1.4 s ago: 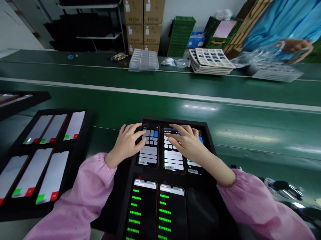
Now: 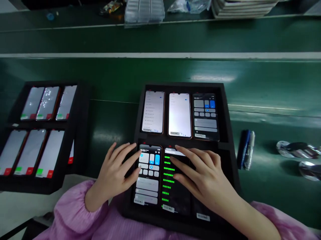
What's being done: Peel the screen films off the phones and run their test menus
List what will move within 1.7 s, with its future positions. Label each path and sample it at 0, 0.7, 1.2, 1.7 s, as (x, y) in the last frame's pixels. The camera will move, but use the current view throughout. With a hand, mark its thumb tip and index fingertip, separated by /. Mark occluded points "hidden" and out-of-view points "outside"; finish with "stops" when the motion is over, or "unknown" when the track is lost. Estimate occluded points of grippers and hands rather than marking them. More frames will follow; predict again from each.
left hand: (136, 164)/(142, 152) (137, 166)/(143, 157) (146, 123)/(151, 119) (172, 134)/(169, 129)
right hand: (175, 169)/(171, 157) (171, 169)/(169, 160) (172, 167)/(170, 159) (201, 105)/(195, 104)

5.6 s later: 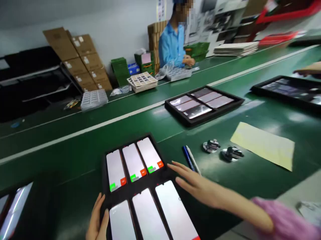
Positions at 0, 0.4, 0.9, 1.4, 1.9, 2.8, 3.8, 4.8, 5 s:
clear screen film: (176, 210) (176, 210) (176, 210) outside (163, 232) (161, 172) (169, 202) stops
clear screen film: (149, 217) (149, 217) (149, 217) (149, 217) (149, 217) (149, 217) outside (143, 175) (144, 179)
right hand: (171, 171)/(167, 161) (155, 177)/(154, 173) (152, 179)/(154, 181) outside outside (162, 166)/(164, 165) outside (142, 173)/(145, 173) (142, 179)/(147, 179)

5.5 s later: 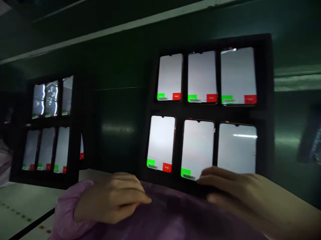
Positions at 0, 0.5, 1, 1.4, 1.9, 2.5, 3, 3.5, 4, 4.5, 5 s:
black foam tray of six phones: (201, 112) (201, 112) (201, 112) (201, 112) (201, 112) (201, 112) (201, 112) (201, 112) (201, 112) (192, 118) (188, 142)
clear screen film: (161, 143) (144, 149) (161, 146) (164, 112) (169, 108) (166, 111) (164, 119) (158, 146) stops
left hand: (138, 195)/(150, 201) (129, 131)/(134, 134) (145, 117)/(153, 116) (148, 116)/(155, 115) (136, 135)/(145, 134) (140, 165)/(150, 155) (155, 171)/(164, 158) (129, 170)/(136, 163) (136, 175)/(140, 162) (141, 133)/(142, 115) (160, 106)/(158, 98)

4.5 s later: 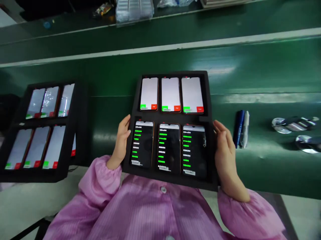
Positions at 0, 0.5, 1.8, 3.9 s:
black foam tray of six phones: (170, 119) (169, 135) stops
clear screen film: (192, 95) (192, 95) (188, 113) (193, 105)
clear screen film: (171, 95) (171, 95) (171, 95) (163, 108)
left hand: (131, 127)/(132, 115) (146, 108)/(145, 103) (170, 102)/(178, 105) (145, 97)/(150, 101)
right hand: (216, 132)/(212, 117) (202, 105)/(196, 103) (214, 120)/(200, 125) (180, 120)/(178, 126)

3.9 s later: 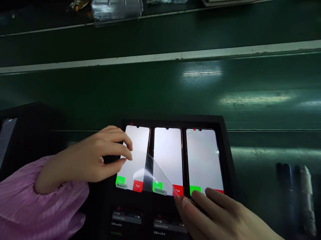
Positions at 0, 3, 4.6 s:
clear screen film: (155, 173) (164, 157) (164, 157)
clear screen film: (134, 159) (107, 165) (140, 117)
left hand: (124, 154)/(133, 159) (87, 143)/(97, 148) (118, 154)/(124, 120)

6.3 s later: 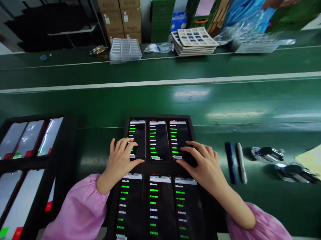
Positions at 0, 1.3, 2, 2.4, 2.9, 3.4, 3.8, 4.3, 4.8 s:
black foam tray of six phones: (160, 168) (160, 168) (160, 168) (160, 168) (160, 168) (160, 168) (161, 166) (162, 158) (163, 160)
left hand: (141, 158)/(138, 146) (121, 215)/(121, 197) (133, 143)/(130, 133) (125, 165)/(128, 152) (120, 239)/(125, 214) outside/(117, 236) (122, 235)/(118, 207) (128, 190)/(132, 173) (118, 205)/(118, 183)
right hand: (181, 154)/(181, 148) (172, 222)/(168, 202) (162, 148)/(163, 138) (167, 162)/(165, 156) outside/(174, 221) outside outside/(198, 230) (166, 199)/(167, 180) (210, 229)/(196, 214)

